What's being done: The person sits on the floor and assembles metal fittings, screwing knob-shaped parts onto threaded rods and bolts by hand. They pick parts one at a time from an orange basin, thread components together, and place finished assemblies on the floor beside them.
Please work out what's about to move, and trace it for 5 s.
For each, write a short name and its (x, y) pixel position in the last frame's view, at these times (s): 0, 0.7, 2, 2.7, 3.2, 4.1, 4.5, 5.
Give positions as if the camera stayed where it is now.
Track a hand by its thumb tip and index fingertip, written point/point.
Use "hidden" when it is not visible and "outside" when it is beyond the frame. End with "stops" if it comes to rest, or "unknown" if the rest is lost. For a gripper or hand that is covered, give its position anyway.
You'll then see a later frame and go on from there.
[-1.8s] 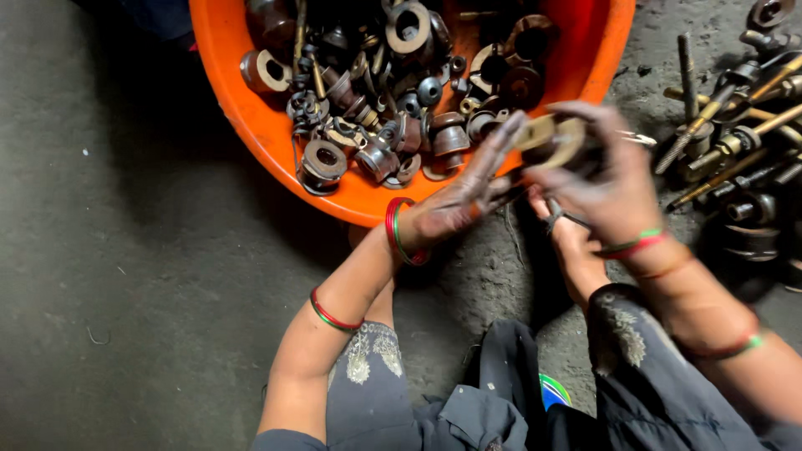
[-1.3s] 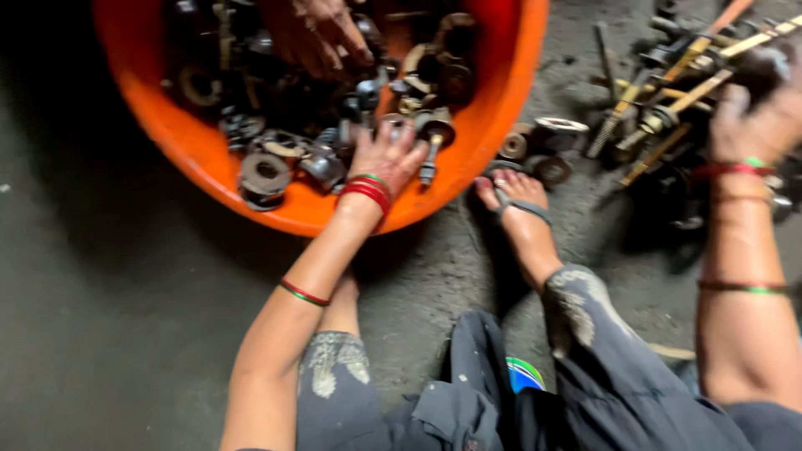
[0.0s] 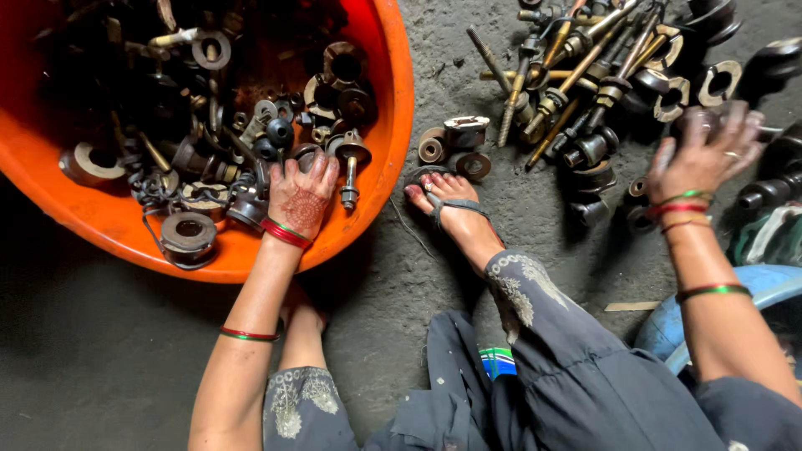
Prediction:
dark knob with pale stepped end: (697, 125) (665, 121) hidden hidden hidden hidden hidden hidden
brown flanged knob: (342, 64) (342, 64) hidden (354, 52) (371, 167) hidden hidden hidden
wide dark collar with centre hole: (188, 238) (188, 238) (188, 238) (188, 238) (188, 238) (201, 222) (223, 227) (376, 258)
thick flat washer: hidden hidden hidden hidden hidden (207, 214) (228, 222) (388, 255)
left hand: (321, 180)/(328, 156) (317, 191)/(322, 159) (374, 102)/(348, 40) (352, 66)/(322, 36) (336, 154)/(347, 120) (213, 209)/(159, 193) (271, 234)/(220, 198) (396, 299)/(374, 215)
right hand: (642, 154)/(652, 124) (679, 177)/(670, 150) (430, 181)/(431, 166) (541, 136)/(540, 133) (433, 197)/(396, 113) (426, 188)/(422, 177) (422, 185)/(429, 174) (407, 281)/(405, 257)

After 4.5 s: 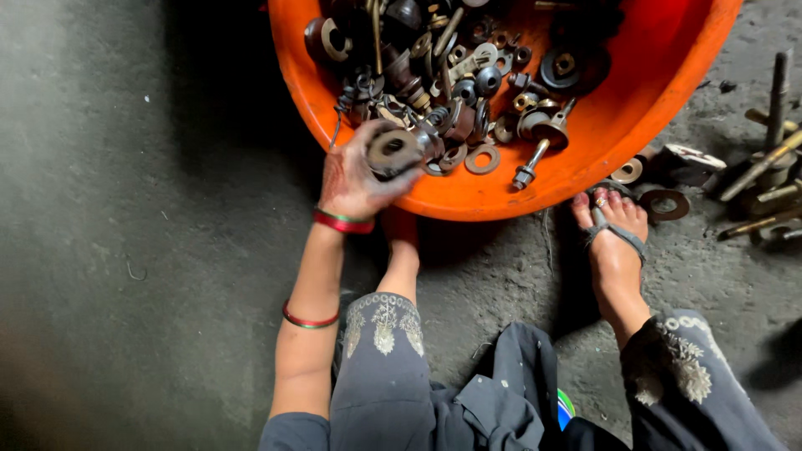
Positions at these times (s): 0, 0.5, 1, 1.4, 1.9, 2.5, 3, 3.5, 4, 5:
wide dark collar with centre hole: (395, 154) (528, 258) (505, 231) (560, 240) (584, 228) hidden hidden hidden hidden hidden
glossy dark grey knob: (429, 142) (429, 142) (429, 142) (429, 142) (429, 142) (429, 142) (429, 143) (519, 211) (530, 194) hidden
thick flat washer: (392, 150) (535, 259) (596, 31) hidden hidden hidden hidden hidden hidden hidden
left hand: (422, 179)/(396, 125) (516, 304)/(544, 214) (505, 214)/(526, 205) (535, 275)/(552, 216) (543, 256)/(558, 202) (391, 189)/(391, 167) (409, 154)/(406, 143) (503, 253)/(496, 185) (516, 232)/(508, 178) (458, 137)/(465, 105)
right hand: (576, 202)/(589, 195) (544, 295)/(551, 271) (573, 243)/(589, 155) (582, 257)/(569, 197) (604, 242)/(599, 187) (572, 197)/(579, 185) (574, 202)/(571, 193) (537, 222)/(530, 205) (546, 217)/(544, 176) (575, 199)/(568, 183)

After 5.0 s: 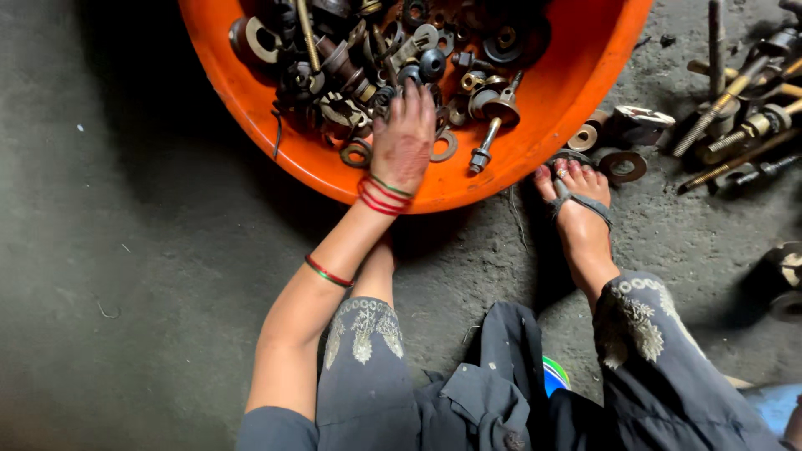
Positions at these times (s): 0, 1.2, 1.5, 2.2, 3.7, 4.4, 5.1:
brown collar with notched white face: hidden (471, 200) (442, 183) hidden hidden hidden hidden
thin dark ring washer: hidden (494, 207) (538, 75) hidden hidden hidden hidden
brown ribbed knob: (337, 61) (337, 61) (337, 61) hidden (335, 126) (429, 179) (452, 205)
threaded bolt with brass nut: (365, 91) (365, 91) (365, 91) (365, 91) (380, 103) (572, 129) (745, 180)
left hand: (415, 122)/(417, 88) (457, 181)/(476, 166) (407, 148)/(441, 153) (340, 60)/(333, 38) (344, 154)/(322, 101) (458, 217)/(432, 155) (465, 240)/(445, 181)
right hand: (539, 170)/(531, 154) (521, 226)/(525, 202) (564, 165)/(583, 103) (541, 173)/(534, 161) (573, 197)/(563, 161) (792, 32)/(727, 89) (691, 189)/(672, 150)

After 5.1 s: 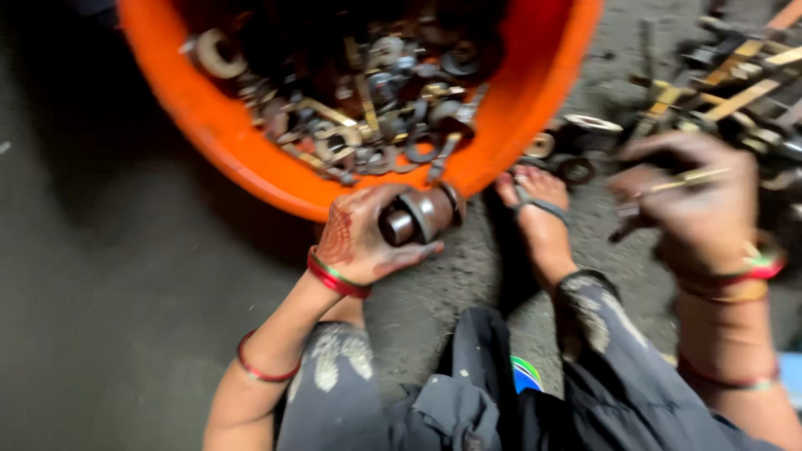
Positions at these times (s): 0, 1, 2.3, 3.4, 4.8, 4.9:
brown ribbed knob: (421, 215) (781, 235) hidden hidden hidden hidden
long brass rod with dark knob: hidden hidden hidden outside (531, 202) (524, 204)
left hand: (435, 249)/(412, 191) (440, 214)/(445, 202) unknown
right hand: (638, 192)/(620, 156) outside (599, 180)/(599, 147) outside (578, 192)/(609, 161) (568, 196)/(609, 159)

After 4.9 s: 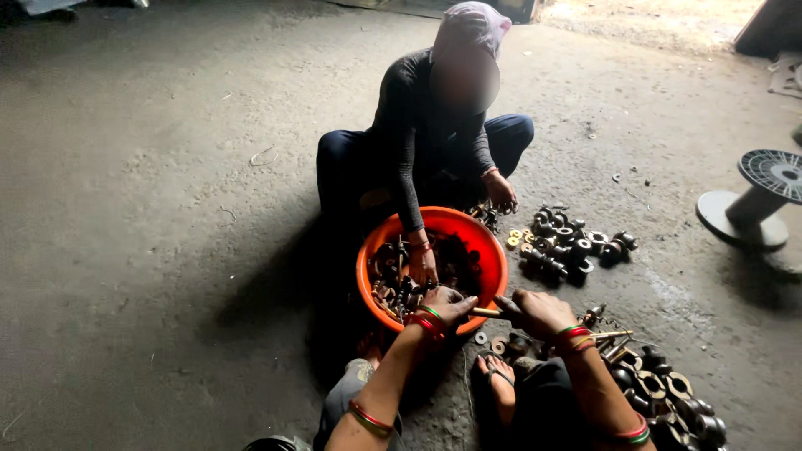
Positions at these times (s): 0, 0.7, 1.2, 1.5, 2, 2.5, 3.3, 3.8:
long brass rod with dark knob: (486, 313) (483, 319) (482, 324) (481, 325) (480, 327) (487, 331) stops
left hand: (479, 297)/(468, 305) (475, 298)/(464, 302) (471, 303)/(457, 306) (469, 304)/(456, 307) (469, 307)/(455, 308) (470, 309)/(455, 312) stops
right hand: (500, 302)/(517, 311) (501, 315)/(515, 321) (507, 332)/(521, 325) (504, 331)/(521, 326) (502, 332)/(524, 327) (505, 356)/(520, 332) stops

